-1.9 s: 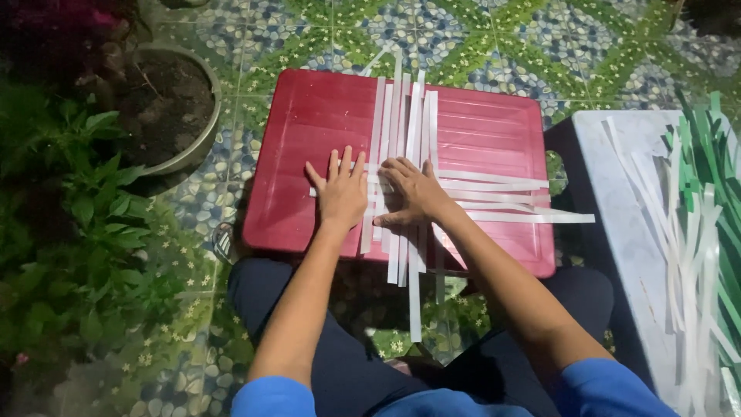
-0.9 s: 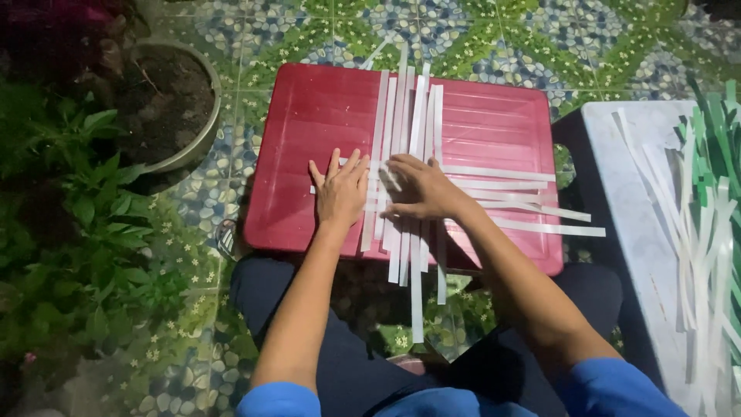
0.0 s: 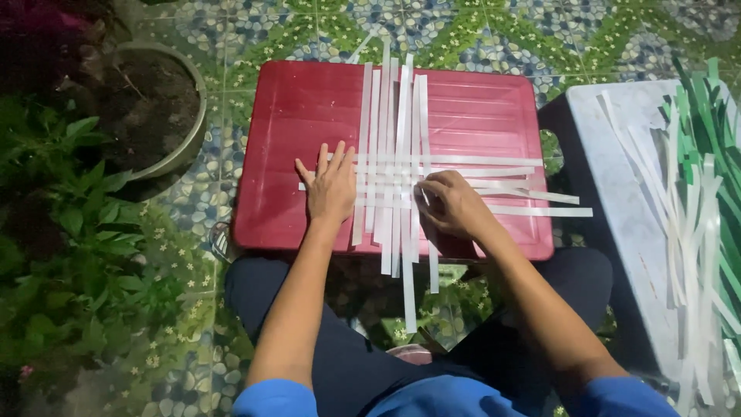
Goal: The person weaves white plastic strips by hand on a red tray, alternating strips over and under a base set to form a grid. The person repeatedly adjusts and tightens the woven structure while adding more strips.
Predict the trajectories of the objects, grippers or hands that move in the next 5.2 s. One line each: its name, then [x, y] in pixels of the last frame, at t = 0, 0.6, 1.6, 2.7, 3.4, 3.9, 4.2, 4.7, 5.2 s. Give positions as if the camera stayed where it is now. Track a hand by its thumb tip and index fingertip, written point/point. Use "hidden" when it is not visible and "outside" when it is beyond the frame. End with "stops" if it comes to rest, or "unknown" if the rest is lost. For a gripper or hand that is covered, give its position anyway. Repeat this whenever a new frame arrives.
left hand: [349, 167]/[353, 150] [348, 167]/[352, 149] [349, 166]/[353, 149] [348, 166]/[352, 149] [406, 205]/[397, 174] [425, 239]/[395, 211] [424, 239]/[393, 210] [418, 257]/[396, 235] [419, 259]/[393, 223]
right hand: [423, 214]/[422, 190] [423, 212]/[416, 188] [408, 206]/[406, 187] [406, 208]/[400, 186] [409, 208]/[395, 179] [407, 206]/[398, 181] [407, 205]/[398, 181] [383, 209]/[377, 182] [386, 210]/[373, 180]

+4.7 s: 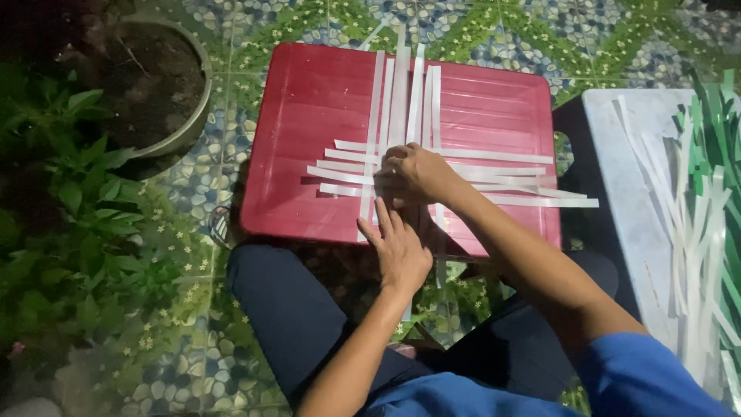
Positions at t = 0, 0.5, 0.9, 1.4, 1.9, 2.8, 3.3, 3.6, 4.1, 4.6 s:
left hand: [425, 251]/[404, 227] [427, 253]/[402, 215] [427, 248]/[405, 220] [430, 237]/[402, 209] [430, 233]/[401, 207] [430, 227]/[399, 204] [431, 229]/[401, 207] [434, 232]/[401, 207] [440, 244]/[400, 206] [426, 199]/[382, 136]
right hand: [393, 200]/[387, 173] [395, 202]/[383, 171] [397, 202]/[384, 168] [395, 185]/[388, 169] [418, 203]/[401, 177] [453, 211]/[442, 164] [440, 221]/[441, 147] [434, 223]/[434, 147] [428, 224]/[430, 146] [429, 211]/[415, 140]

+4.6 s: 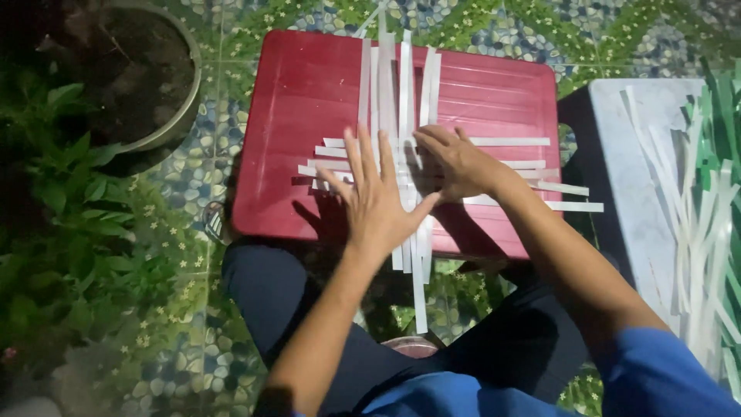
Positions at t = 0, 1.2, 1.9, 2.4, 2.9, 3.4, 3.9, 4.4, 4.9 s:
left hand: [429, 199]/[382, 133] [399, 199]/[398, 139] [395, 195]/[398, 143] [396, 195]/[398, 146] [399, 198]/[395, 147] [391, 185]/[388, 149] [350, 167]/[362, 130] [357, 171]/[359, 139] [357, 170]/[364, 137]
right hand: [431, 209]/[416, 134] [426, 187]/[407, 136] [425, 178]/[408, 142] [417, 186]/[410, 146] [417, 198]/[412, 149] [431, 197]/[423, 139] [451, 201]/[446, 139] [436, 206]/[435, 141] [432, 206]/[427, 141]

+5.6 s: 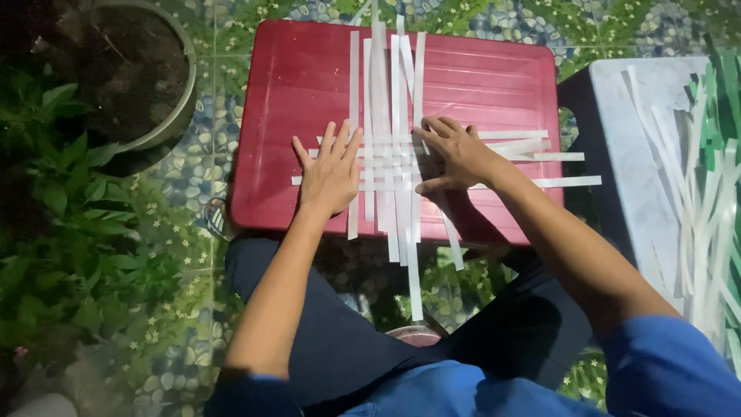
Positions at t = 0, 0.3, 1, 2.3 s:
right hand: [419, 195]/[412, 129] [419, 196]/[412, 131] [419, 193]/[411, 133] [450, 239]/[444, 210]

